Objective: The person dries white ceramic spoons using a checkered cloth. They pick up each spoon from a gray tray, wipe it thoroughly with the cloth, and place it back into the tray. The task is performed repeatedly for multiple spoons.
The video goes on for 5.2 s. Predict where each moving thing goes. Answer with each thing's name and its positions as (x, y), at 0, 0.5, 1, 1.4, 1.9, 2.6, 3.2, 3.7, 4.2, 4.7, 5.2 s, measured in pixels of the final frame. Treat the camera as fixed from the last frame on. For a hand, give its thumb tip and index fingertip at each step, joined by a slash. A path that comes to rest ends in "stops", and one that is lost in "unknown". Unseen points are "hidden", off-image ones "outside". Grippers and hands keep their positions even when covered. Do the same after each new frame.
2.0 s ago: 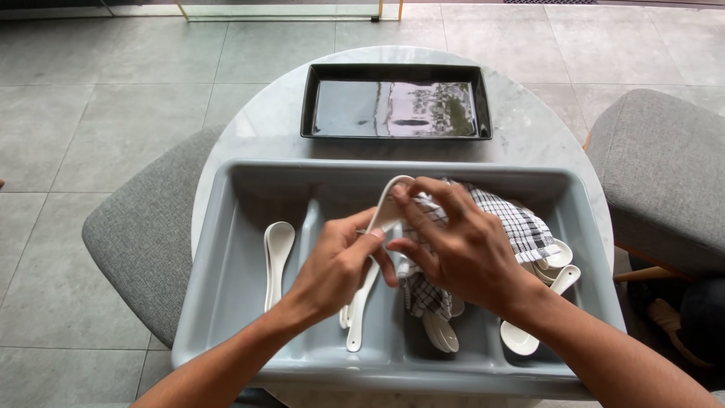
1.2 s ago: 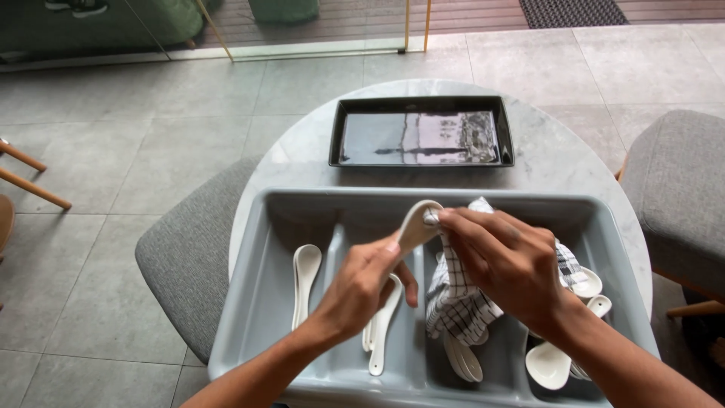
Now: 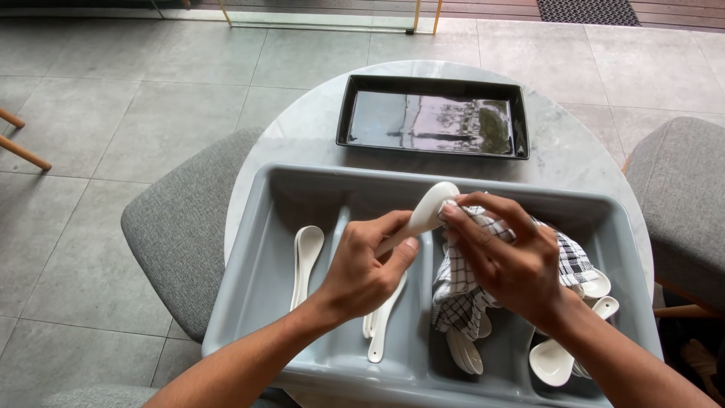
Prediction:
white ceramic spoon: (408, 229) (418, 226) (417, 223) (419, 229) (417, 227) (413, 230) (413, 239) (417, 240) (417, 246) (417, 239) (416, 239)
black and white checkered cloth: (476, 270) (475, 270) (483, 258) (488, 259) (494, 255) (489, 256) (489, 257) (491, 254) (482, 268) (483, 271) (486, 274)
left hand: (417, 241)/(431, 227) (414, 238)/(426, 225) (411, 237)/(424, 223) (414, 238)/(425, 223) (414, 245)/(426, 216) (406, 233)/(414, 189) (409, 229)/(420, 192) (416, 238)/(415, 180) (419, 239)/(430, 194) (424, 255)/(432, 251) (419, 248)/(423, 256)
right hand: (454, 221)/(450, 207) (466, 210)/(453, 199) (446, 232)/(429, 230) (452, 227)/(435, 221) (443, 232)/(428, 230) (421, 244)/(416, 212) (435, 268)/(419, 230) (437, 252)/(417, 244) (432, 260)/(427, 232) (441, 269)/(438, 228) (447, 271)/(451, 217)

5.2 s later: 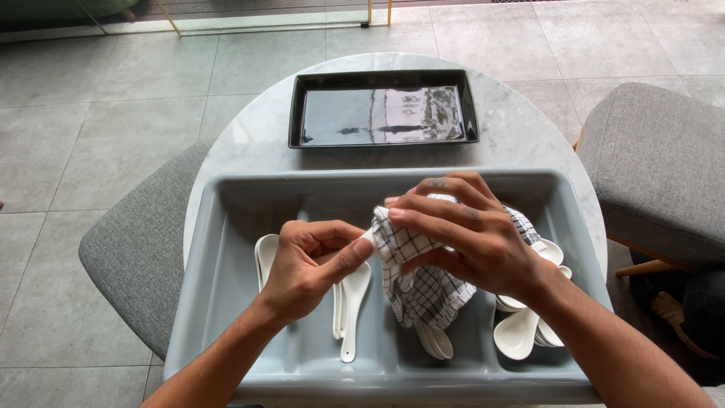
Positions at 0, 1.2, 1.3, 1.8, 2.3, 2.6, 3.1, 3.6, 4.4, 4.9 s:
white ceramic spoon: (369, 236) (385, 242) (386, 241) (380, 234) (375, 254) (376, 250) (383, 243) (385, 228) (371, 220) (347, 205)
black and white checkered cloth: (436, 263) (434, 255) (433, 254) (436, 259) (441, 252) (441, 251) (437, 257) (434, 264) (440, 293) (444, 287)
left hand: (371, 245)/(379, 252) (378, 245)/(396, 251) (375, 242)/(396, 253) (375, 241)/(380, 269) (381, 249)/(361, 297) (380, 245)/(364, 294) (386, 235)/(368, 295) (353, 229)/(383, 243) (370, 230)/(380, 213) (337, 198)/(346, 178)
right hand: (401, 264)/(396, 211) (455, 235)/(418, 218) (455, 236)/(425, 219) (423, 217)/(418, 203) (386, 244)/(388, 240) (394, 242)/(390, 238) (412, 220)/(394, 224) (432, 200)/(417, 195) (401, 245)/(401, 252) (417, 235)/(398, 220)

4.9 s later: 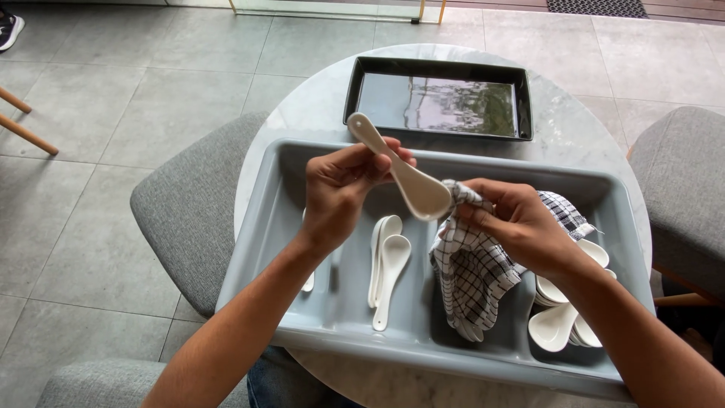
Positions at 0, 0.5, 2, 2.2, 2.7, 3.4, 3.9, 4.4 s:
white ceramic spoon: (399, 169) (413, 183) (431, 203) (423, 196) (420, 207) (417, 218) (422, 237) (418, 233)
black and white checkered cloth: (478, 263) (481, 246) (488, 246) (486, 248) (484, 244) (488, 248) (482, 250) (481, 250)
left hand: (391, 160)/(401, 144) (406, 170)/(417, 159) (431, 202)/(440, 190) (423, 190)/(429, 178) (428, 193)/(433, 187) (427, 182)/(443, 202) (436, 203)/(449, 187) (410, 186)/(450, 192)
right hand: (458, 210)/(441, 194) (474, 189)/(481, 157) (448, 218)/(432, 210) (450, 212)/(442, 195) (442, 217)/(434, 204) (453, 216)/(436, 201) (448, 197)/(447, 188) (456, 196)/(455, 183)

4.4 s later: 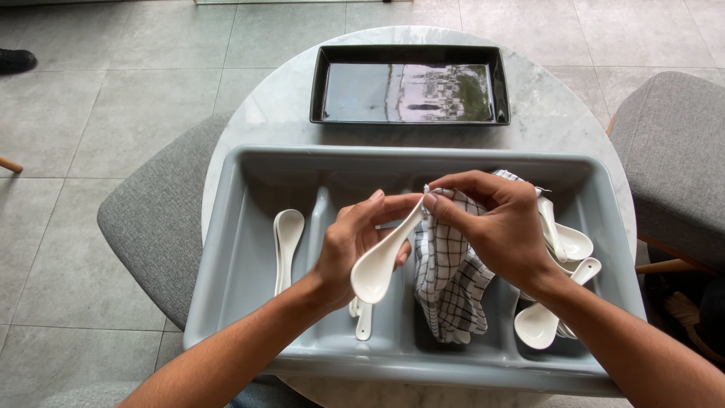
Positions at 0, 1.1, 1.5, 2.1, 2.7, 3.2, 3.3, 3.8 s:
white ceramic spoon: (392, 243) (382, 215) (387, 220) (373, 238) (372, 246) (365, 214) stops
left hand: (379, 194)/(423, 194) (342, 185)/(388, 205) (363, 187)/(399, 204) (360, 182)/(399, 219) (367, 189)/(407, 235) (346, 174)/(370, 197) (347, 176)/(370, 197) (346, 184)/(364, 192)
right hand: (428, 202)/(426, 187) (407, 224)/(394, 209) (410, 218)/(408, 214) (387, 260)/(372, 243) (383, 261)/(372, 255) (394, 236)/(394, 213) (410, 218)/(395, 206) (417, 215)/(415, 208)

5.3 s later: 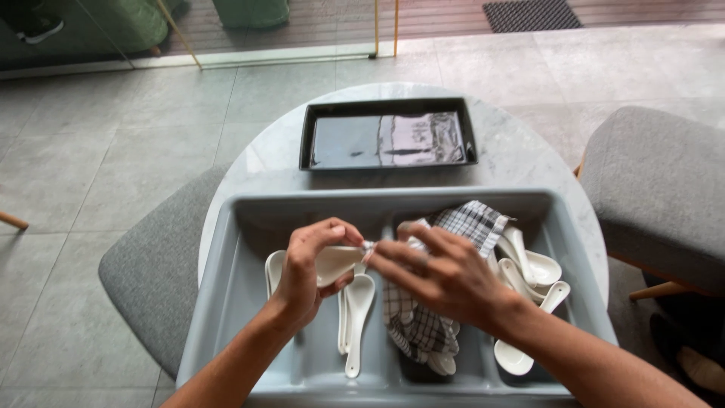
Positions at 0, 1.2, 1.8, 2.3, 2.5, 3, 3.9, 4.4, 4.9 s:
white ceramic spoon: (355, 257) (362, 260) (376, 263) (368, 267) (371, 254) (371, 259) (367, 256) (374, 268) (368, 278)
left hand: (341, 230)/(362, 242) (346, 230)/(371, 241) (392, 267)/(388, 254) (382, 268)/(378, 258) (376, 262)/(371, 246) (381, 264)/(376, 243) (375, 259)/(372, 239) (385, 272)/(394, 237) (382, 291)/(398, 232)
right hand: (389, 265)/(372, 264) (398, 253)/(384, 256) (406, 245)/(401, 247) (401, 259)/(389, 262) (420, 241)/(405, 243) (405, 252)/(398, 239) (409, 243)/(402, 237) (394, 266)/(385, 257) (391, 288)/(371, 289)

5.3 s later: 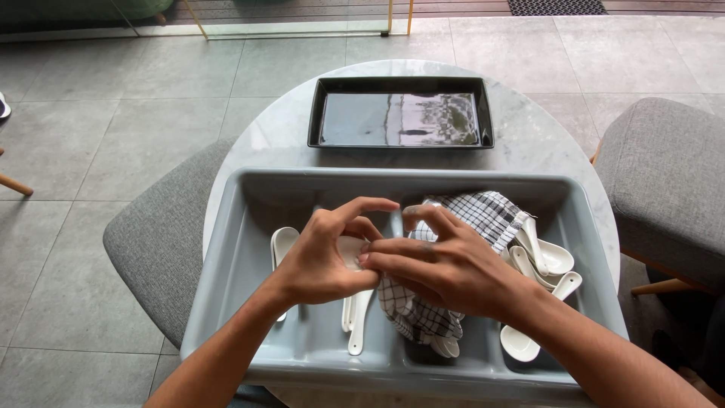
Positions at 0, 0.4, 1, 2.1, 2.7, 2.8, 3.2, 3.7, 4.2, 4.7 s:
white ceramic spoon: (359, 256) (359, 257) (368, 243) (394, 242) (392, 223) (384, 241) (391, 232) (391, 241) stops
left hand: (373, 271)/(399, 206) (377, 271)/(396, 224) (371, 265)/(376, 199) (393, 253)/(408, 252) (391, 222)/(400, 240) (407, 236)/(407, 246) (399, 229)/(394, 259) (403, 241)/(402, 237) (400, 233)/(394, 230) (403, 227)/(406, 213)
right hand: (387, 271)/(366, 263) (386, 264)/(365, 255) (409, 242)/(395, 226) (418, 233)/(409, 210) (416, 245)/(417, 209) (408, 246)/(409, 213) (415, 227)/(402, 207) (417, 231)/(413, 226) (434, 218)/(420, 216) (411, 239)/(406, 230)

